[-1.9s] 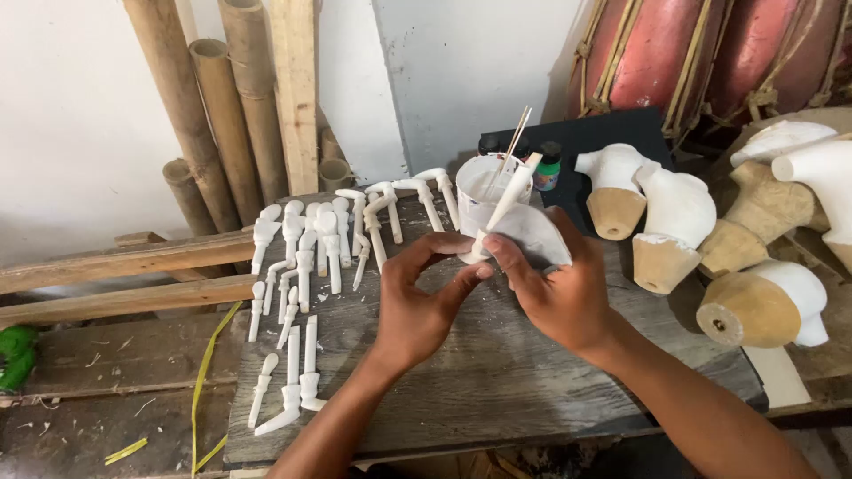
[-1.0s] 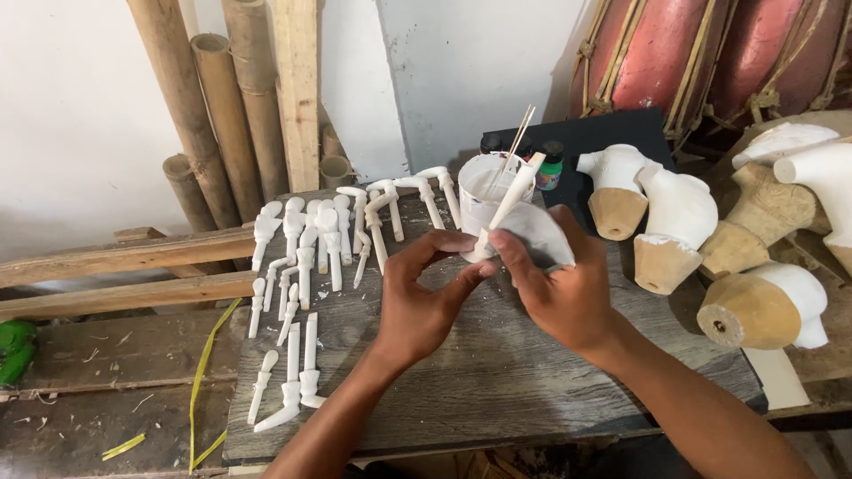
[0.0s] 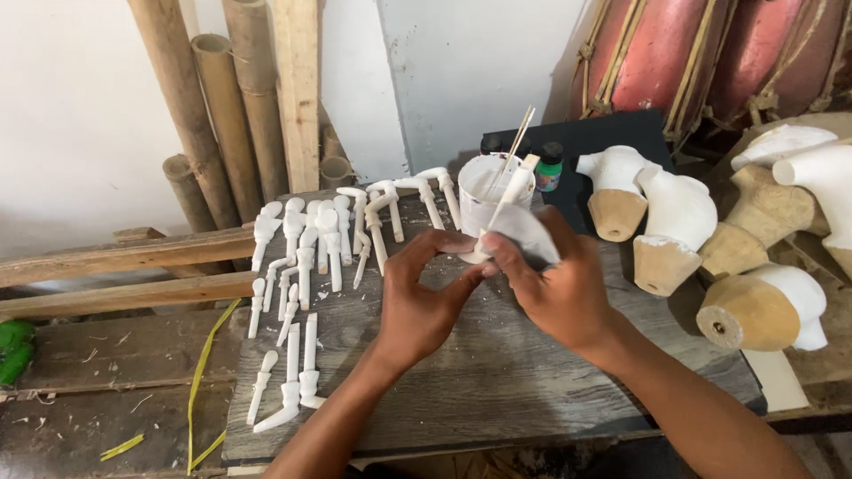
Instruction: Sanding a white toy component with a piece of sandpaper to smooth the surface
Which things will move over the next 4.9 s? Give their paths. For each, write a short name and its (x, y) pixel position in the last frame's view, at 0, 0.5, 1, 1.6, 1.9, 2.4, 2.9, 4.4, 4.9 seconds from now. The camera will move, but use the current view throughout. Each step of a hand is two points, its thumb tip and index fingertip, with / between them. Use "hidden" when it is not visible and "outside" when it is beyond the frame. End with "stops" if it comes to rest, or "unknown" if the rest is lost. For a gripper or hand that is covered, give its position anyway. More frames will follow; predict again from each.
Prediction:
white carved puppet arm: (502, 212) (506, 210) (507, 225) (498, 231) (491, 241) (491, 243) (489, 242) (501, 233) (469, 243)
gray sandpaper sheet: (527, 234) (534, 235) (577, 227) (555, 231) (549, 224) (550, 224) (547, 223) (557, 243) (545, 253)
left hand: (490, 265)/(473, 247) (494, 266)/(475, 249) (478, 265)/(484, 240) (490, 269)/(493, 244) (480, 259)/(504, 260) (477, 265)/(506, 270) (479, 269)/(498, 273) (486, 265)/(493, 229) (471, 258)/(473, 225)
right hand: (493, 237)/(513, 244) (502, 230)/(525, 245) (519, 224)/(527, 257) (496, 237)/(508, 282) (503, 228)/(518, 284) (501, 240)/(517, 290) (499, 234)/(516, 286) (507, 239)/(513, 249) (503, 257)/(500, 263)

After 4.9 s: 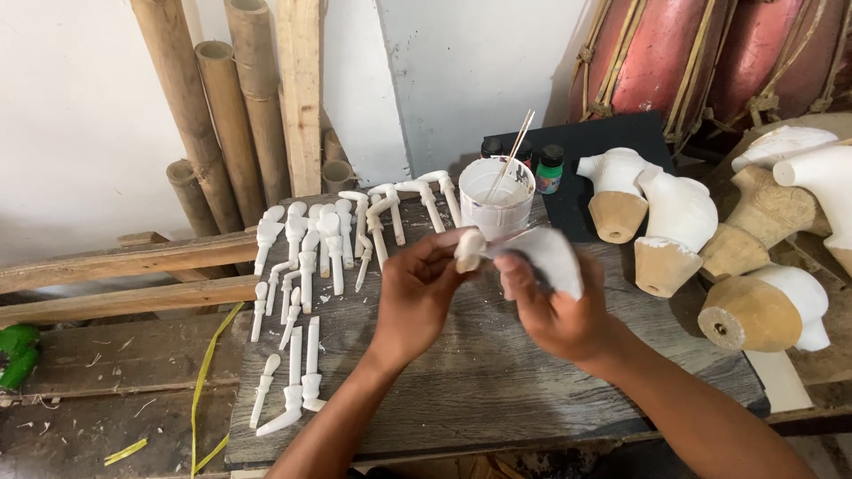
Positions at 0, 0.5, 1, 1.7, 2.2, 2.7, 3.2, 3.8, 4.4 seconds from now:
white carved puppet arm: (470, 247) (441, 249) (444, 240) (445, 234) (443, 239) (443, 235) (436, 232) (432, 223) (431, 221)
gray sandpaper sheet: (546, 257) (521, 235) (525, 228) (526, 227) (529, 227) (528, 229) (521, 234) (505, 247) (504, 251)
left hand: (472, 262)/(474, 230) (467, 259)/(474, 248) (476, 255)/(485, 263) (472, 258)/(483, 268) (477, 262)/(489, 272) (472, 259)/(483, 271) (471, 256)/(482, 269) (458, 248)/(470, 263) (458, 248)/(467, 267)
right hand: (503, 261)/(501, 267) (491, 251)/(507, 278) (496, 245)/(520, 297) (487, 242)/(510, 292) (492, 245)/(510, 289) (490, 243)/(511, 285) (486, 251)/(505, 293) (477, 254)/(497, 285) (474, 275)/(481, 295)

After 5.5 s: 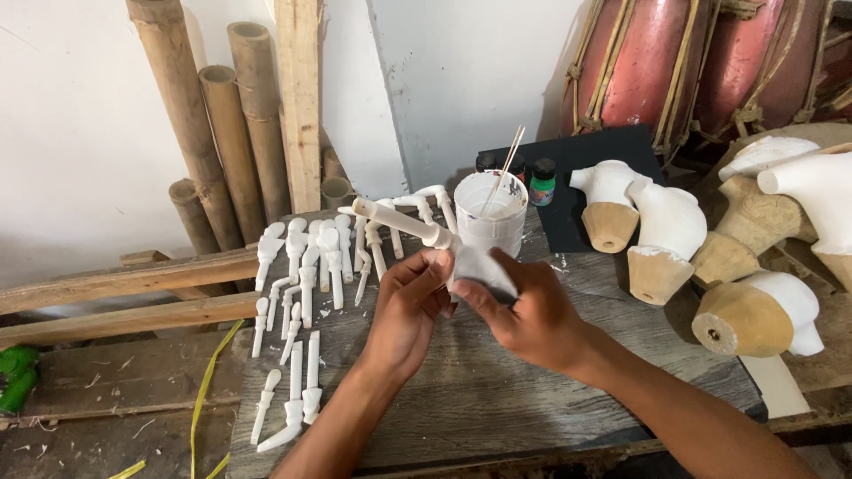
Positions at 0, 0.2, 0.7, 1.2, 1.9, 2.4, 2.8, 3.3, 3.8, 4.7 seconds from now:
white carved puppet arm: (421, 230) (421, 228) (424, 229) (431, 230) (472, 249) (503, 227) (506, 224) (502, 223) (492, 227) (487, 227)
gray sandpaper sheet: (482, 270) (480, 274) (490, 266) (516, 246) (516, 262) (554, 233) (557, 232) (549, 225) (537, 224) (532, 228)
left hand: (443, 253)/(458, 271) (447, 254)/(460, 273) (450, 253)/(463, 273) (455, 257)/(466, 270) (477, 276)/(476, 268) (479, 278)/(491, 263) (493, 298)/(492, 262) (496, 285)/(477, 263) (497, 289)/(502, 292) (490, 280)/(491, 278)
right hand: (460, 276)/(480, 300) (453, 282)/(482, 299) (464, 272)/(486, 296) (485, 264)/(504, 293) (480, 266)/(477, 244) (504, 235)/(506, 267) (503, 236)/(504, 264) (495, 224)/(511, 266) (492, 229)/(507, 259) (484, 232)/(500, 265)

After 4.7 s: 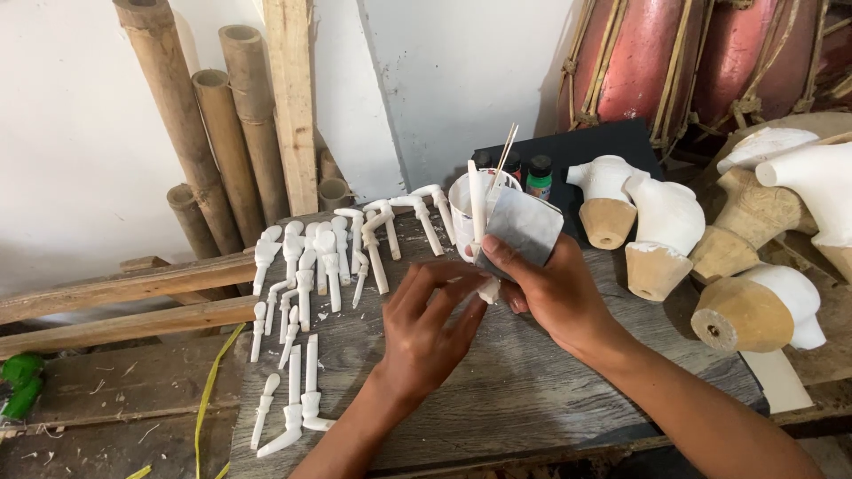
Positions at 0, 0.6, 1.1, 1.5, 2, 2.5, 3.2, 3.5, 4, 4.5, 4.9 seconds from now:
white carved puppet arm: (478, 229) (462, 236) (465, 248) (470, 254) (461, 263) (481, 256) (477, 256) (480, 257) (495, 240) (487, 240) (483, 238)
gray sandpaper sheet: (523, 229) (522, 241) (519, 238) (526, 231) (521, 237) (547, 222) (541, 224) (543, 225) (563, 229) (549, 248) (547, 243)
left hand: (482, 282)/(483, 280) (465, 282)/(455, 272) (453, 279)/(447, 269) (452, 272)/(448, 264) (448, 267)/(449, 258) (447, 278)/(452, 269) (444, 280)/(448, 271) (445, 289)/(447, 277) (443, 267)/(452, 251) (450, 264)/(449, 240) (444, 261)/(445, 236)
right hand: (475, 234)/(492, 267) (484, 260)/(495, 263) (484, 262)/(489, 258) (482, 238)/(494, 258) (480, 248)/(494, 276) (500, 230)/(509, 269) (494, 228)/(503, 264) (494, 225)/(504, 260) (510, 227)/(504, 257) (497, 247)/(498, 280) (502, 245)/(496, 277)

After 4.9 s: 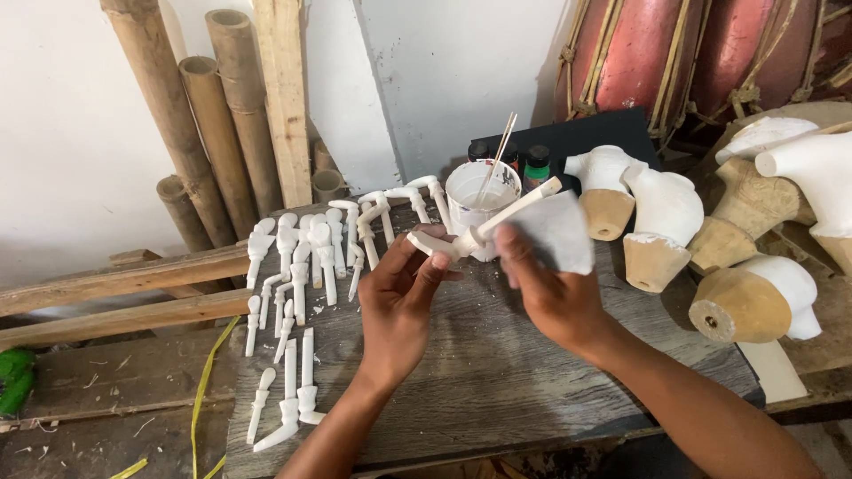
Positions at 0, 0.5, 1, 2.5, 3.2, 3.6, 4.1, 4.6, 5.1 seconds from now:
gray sandpaper sheet: (551, 234) (551, 222) (554, 222) (561, 219) (564, 220) (555, 224) (567, 229) (547, 225) (598, 207)
left hand: (446, 253)/(447, 227) (444, 253)/(446, 229) (442, 254)/(443, 227) (446, 260)/(445, 237) (445, 262)/(445, 239) (443, 261)/(446, 240) (445, 260)/(446, 238) (446, 259)/(442, 237) (467, 281)/(453, 260)
right hand: (505, 236)/(498, 269) (513, 213)/(502, 255) (508, 227)/(504, 259) (525, 224)/(513, 241) (516, 227)/(508, 248) (506, 225)/(504, 258) (521, 229)/(508, 240) (504, 228)/(498, 246) (558, 200)/(537, 215)

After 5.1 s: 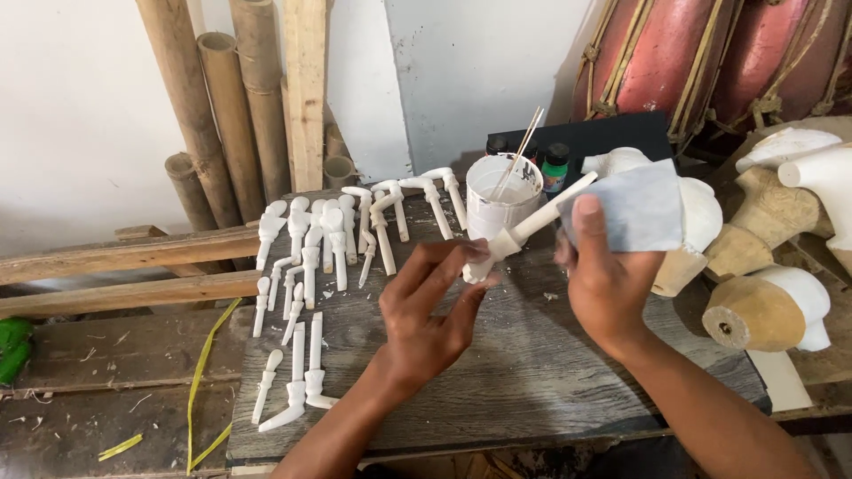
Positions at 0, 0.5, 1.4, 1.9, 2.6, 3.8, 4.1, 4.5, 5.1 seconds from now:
gray sandpaper sheet: (630, 209) (587, 225) (614, 211) (589, 222) (593, 223) (568, 242) (570, 245) (546, 247) (569, 246)
left hand: (494, 274)/(482, 252) (487, 271)/(482, 255) (492, 274)/(493, 265) (495, 271)/(491, 259) (497, 269)/(487, 254) (502, 267)/(487, 249) (489, 262)/(482, 243) (482, 254)/(482, 236) (476, 250)/(479, 231)
right hand: (590, 200)/(566, 214) (539, 224)/(532, 249) (562, 206)/(547, 240) (549, 227)/(533, 248) (541, 224)/(534, 256) (511, 237)/(518, 255) (520, 238)/(516, 221) (513, 251)/(503, 236) (501, 259)/(495, 250)

